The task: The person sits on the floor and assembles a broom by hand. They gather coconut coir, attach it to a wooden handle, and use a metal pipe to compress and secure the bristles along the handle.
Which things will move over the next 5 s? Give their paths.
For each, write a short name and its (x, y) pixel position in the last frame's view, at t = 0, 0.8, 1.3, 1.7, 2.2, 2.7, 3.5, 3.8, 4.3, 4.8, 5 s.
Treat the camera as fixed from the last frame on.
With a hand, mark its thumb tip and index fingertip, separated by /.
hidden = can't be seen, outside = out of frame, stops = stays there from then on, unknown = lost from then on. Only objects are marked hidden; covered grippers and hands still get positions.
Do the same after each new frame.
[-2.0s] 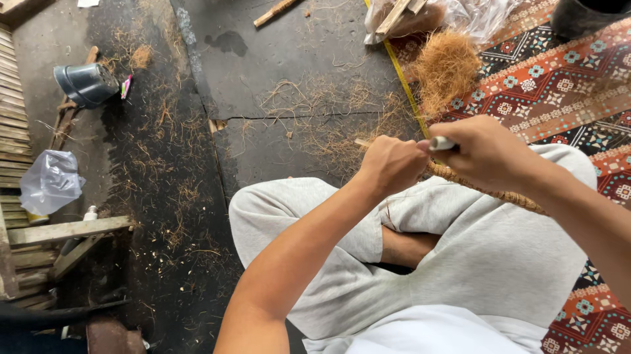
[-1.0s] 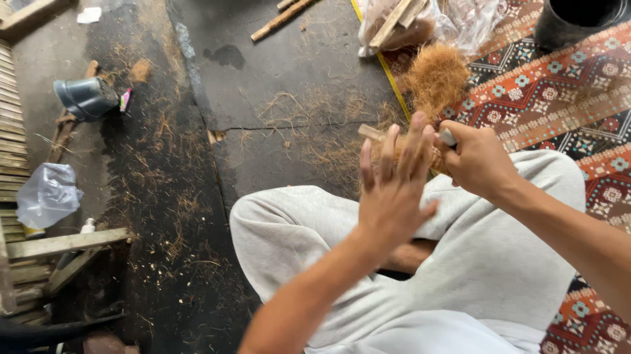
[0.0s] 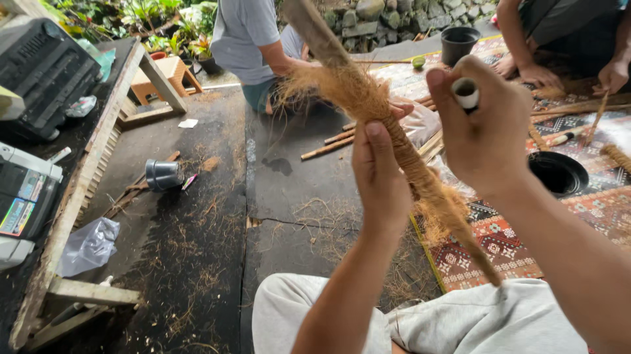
coir-wrapped wooden stick: (402, 152) (428, 206) (343, 249) (382, 260) (413, 259) (410, 291) (346, 271) (360, 258) (356, 192) (453, 204) (448, 200)
small pale tube spool with dark thread: (466, 94) (458, 201) (454, 244) (482, 294) (515, 313) (492, 273) (475, 288) (464, 296) (451, 283) (465, 253) (479, 254)
left hand: (375, 130)/(402, 116) (455, 204)/(443, 212) (442, 277)/(425, 281) (435, 245)/(428, 254) (464, 242)/(463, 251) (473, 295)/(460, 312) (447, 299)/(432, 306) (432, 286)/(423, 282) (420, 247)/(431, 267) (445, 255)/(437, 267) (452, 255)/(442, 268)
right hand: (428, 76)/(447, 102) (461, 199)/(471, 211) (435, 253)/(461, 261) (458, 277)/(477, 301) (497, 294)/(501, 322) (480, 282)/(485, 289) (455, 286)/(468, 302) (451, 290)/(462, 300) (438, 273)/(443, 288) (446, 249)/(443, 256) (452, 248)/(444, 242)

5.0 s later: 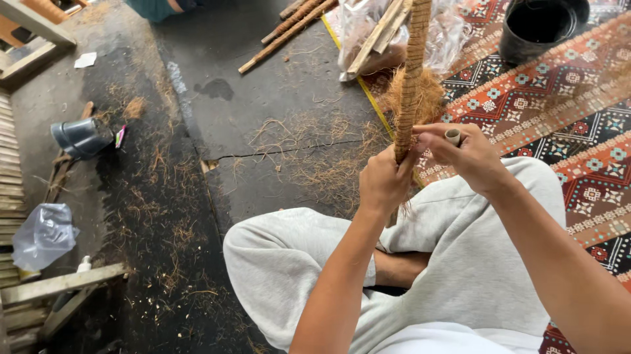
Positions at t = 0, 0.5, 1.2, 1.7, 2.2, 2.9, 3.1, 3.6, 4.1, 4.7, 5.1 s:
coir-wrapped wooden stick: (412, 79) (434, 100) (433, 101) (441, 115) (443, 108) (460, 182) (458, 191) (449, 211) (434, 162) (286, 93) (320, 67)
small pale tube spool with dark thread: (453, 138) (463, 143) (461, 154) (470, 151) (494, 187) (430, 161) (429, 157) (407, 173) (353, 135) (281, 29) outside
left hand: (423, 147)/(414, 162) (441, 176)/(436, 179) (434, 175)/(430, 190) (439, 182)/(431, 201) (441, 147)/(427, 172) (416, 176)/(409, 191) (414, 189)/(404, 202) (394, 183)/(389, 194) (368, 189)/(362, 178) (254, 85)/(288, 70) (295, 48)/(333, 32)
right hand: (422, 138)/(413, 133) (427, 149)/(427, 147) (429, 154)/(427, 142) (434, 151)/(436, 147) (461, 170)/(480, 197) (416, 172)/(433, 166) (409, 171)/(431, 168) (404, 183)/(409, 196) (345, 141)/(360, 152) (263, 29)/(294, 42) outside/(398, 25)

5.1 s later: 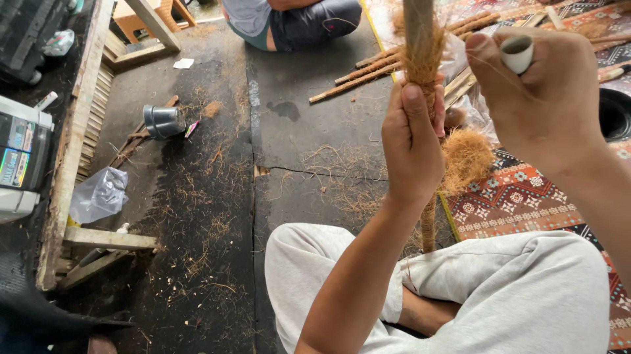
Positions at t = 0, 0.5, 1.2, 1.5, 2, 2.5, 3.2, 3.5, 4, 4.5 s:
coir-wrapped wooden stick: (424, 108) (523, 137) (394, 196) (417, 193) (463, 217) (403, 222) (390, 221) (401, 220) (395, 215) (371, 231)
small pale tube spool with dark thread: (517, 54) (569, 90) (532, 198) (549, 241) (527, 228) (510, 218) (527, 247) (537, 265) (521, 268) (480, 203)
left hand: (412, 90)/(441, 86) (545, 134)/(522, 157) (488, 191)/(469, 197) (497, 171)/(481, 183) (526, 204)/(503, 223) (501, 249)/(466, 258) (484, 208)/(460, 232) (482, 193)/(464, 218) (469, 183)/(455, 206) (450, 236)/(428, 252)
right hand: (474, 38)/(507, 90) (526, 121)/(527, 128) (507, 195)/(531, 216) (518, 221)/(526, 255) (537, 228)/(530, 253) (484, 228)/(508, 253) (501, 238)/(528, 258) (508, 241)/(520, 268) (496, 254)/(504, 281) (460, 214)/(483, 225)

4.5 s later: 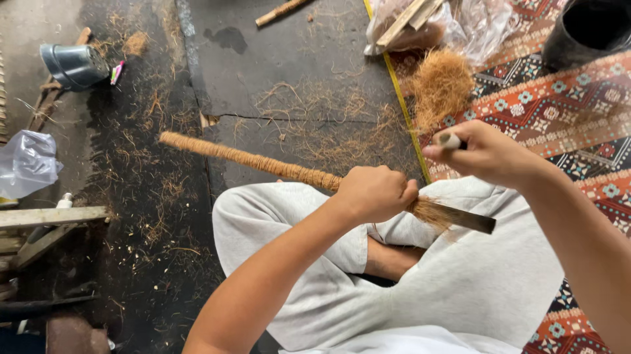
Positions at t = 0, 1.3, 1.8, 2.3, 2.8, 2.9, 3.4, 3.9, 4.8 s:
coir-wrapped wooden stick: (330, 182) (347, 168) (325, 105) (390, 75) (453, 79) (465, 80) (472, 92) (466, 112) (448, 125)
small pale tube spool with dark thread: (451, 142) (465, 180) (451, 189) (444, 197) (474, 178) (472, 174) (477, 165) (491, 159) (472, 172)
left hand: (415, 182)/(393, 199) (440, 192)/(404, 205) (422, 163)/(404, 156) (432, 165)/(439, 171) (456, 164)/(452, 178) (458, 161)/(457, 176) (456, 189)/(458, 201) (452, 195)/(435, 146) (450, 203)/(431, 214)
right hand: (427, 156)/(452, 167) (447, 192)/(460, 209) (430, 180)/(427, 188) (429, 181)/(420, 189) (457, 170)/(449, 184) (458, 163)/(450, 174) (447, 161)/(448, 168) (454, 153)/(454, 158) (438, 168)/(435, 167)

